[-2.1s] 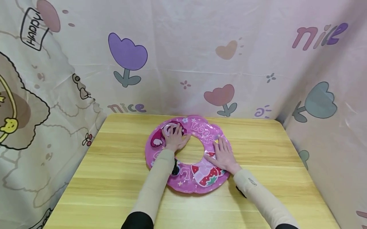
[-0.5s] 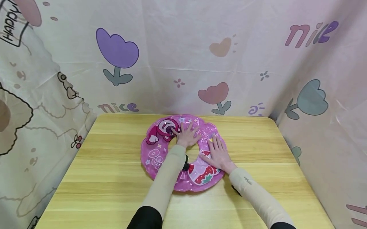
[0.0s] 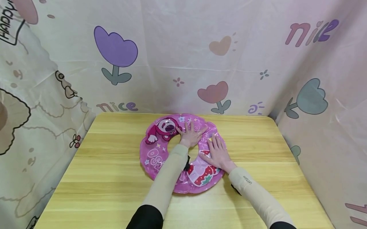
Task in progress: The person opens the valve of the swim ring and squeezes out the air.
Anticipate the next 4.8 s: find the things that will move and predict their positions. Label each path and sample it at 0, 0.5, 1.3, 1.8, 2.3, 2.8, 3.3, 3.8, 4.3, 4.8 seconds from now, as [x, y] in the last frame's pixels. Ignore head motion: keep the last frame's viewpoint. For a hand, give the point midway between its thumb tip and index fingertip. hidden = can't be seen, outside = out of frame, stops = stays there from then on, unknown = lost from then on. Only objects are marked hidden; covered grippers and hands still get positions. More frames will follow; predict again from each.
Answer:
left hand: [202, 131] [204, 133] [176, 133] [159, 161] [162, 166] [169, 177] [172, 181] [169, 178] [166, 164] [164, 153]
right hand: [201, 148] [202, 148] [202, 149] [197, 166] [197, 166] [196, 167] [195, 169] unknown

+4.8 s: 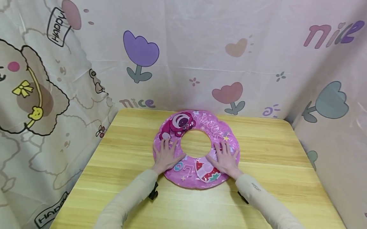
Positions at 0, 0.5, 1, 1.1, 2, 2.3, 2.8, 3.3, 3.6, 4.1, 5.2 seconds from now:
right hand: [207, 150] [207, 152] [207, 152] [207, 153] [209, 158] [209, 160] [209, 163] [218, 175] [219, 148] [216, 151] [212, 138]

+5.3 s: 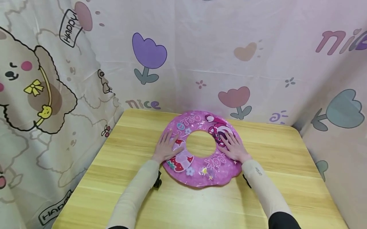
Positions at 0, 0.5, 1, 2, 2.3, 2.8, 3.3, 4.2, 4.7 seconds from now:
left hand: [176, 142] [177, 139] [180, 140] [182, 137] [182, 136] [184, 135] [184, 135] [185, 127] [190, 127]
right hand: [218, 142] [217, 143] [217, 143] [218, 143] [216, 139] [216, 139] [215, 138] [215, 134] [210, 130]

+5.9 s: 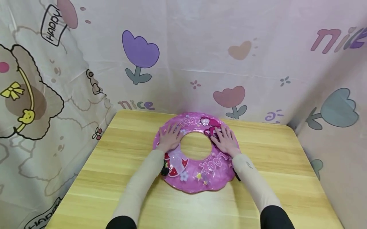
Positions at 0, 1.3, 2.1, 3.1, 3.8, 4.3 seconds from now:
left hand: [178, 130] [175, 148] [180, 158] [187, 169] [194, 179] unknown
right hand: [211, 133] [215, 148] [213, 157] [209, 166] [204, 171] [203, 175]

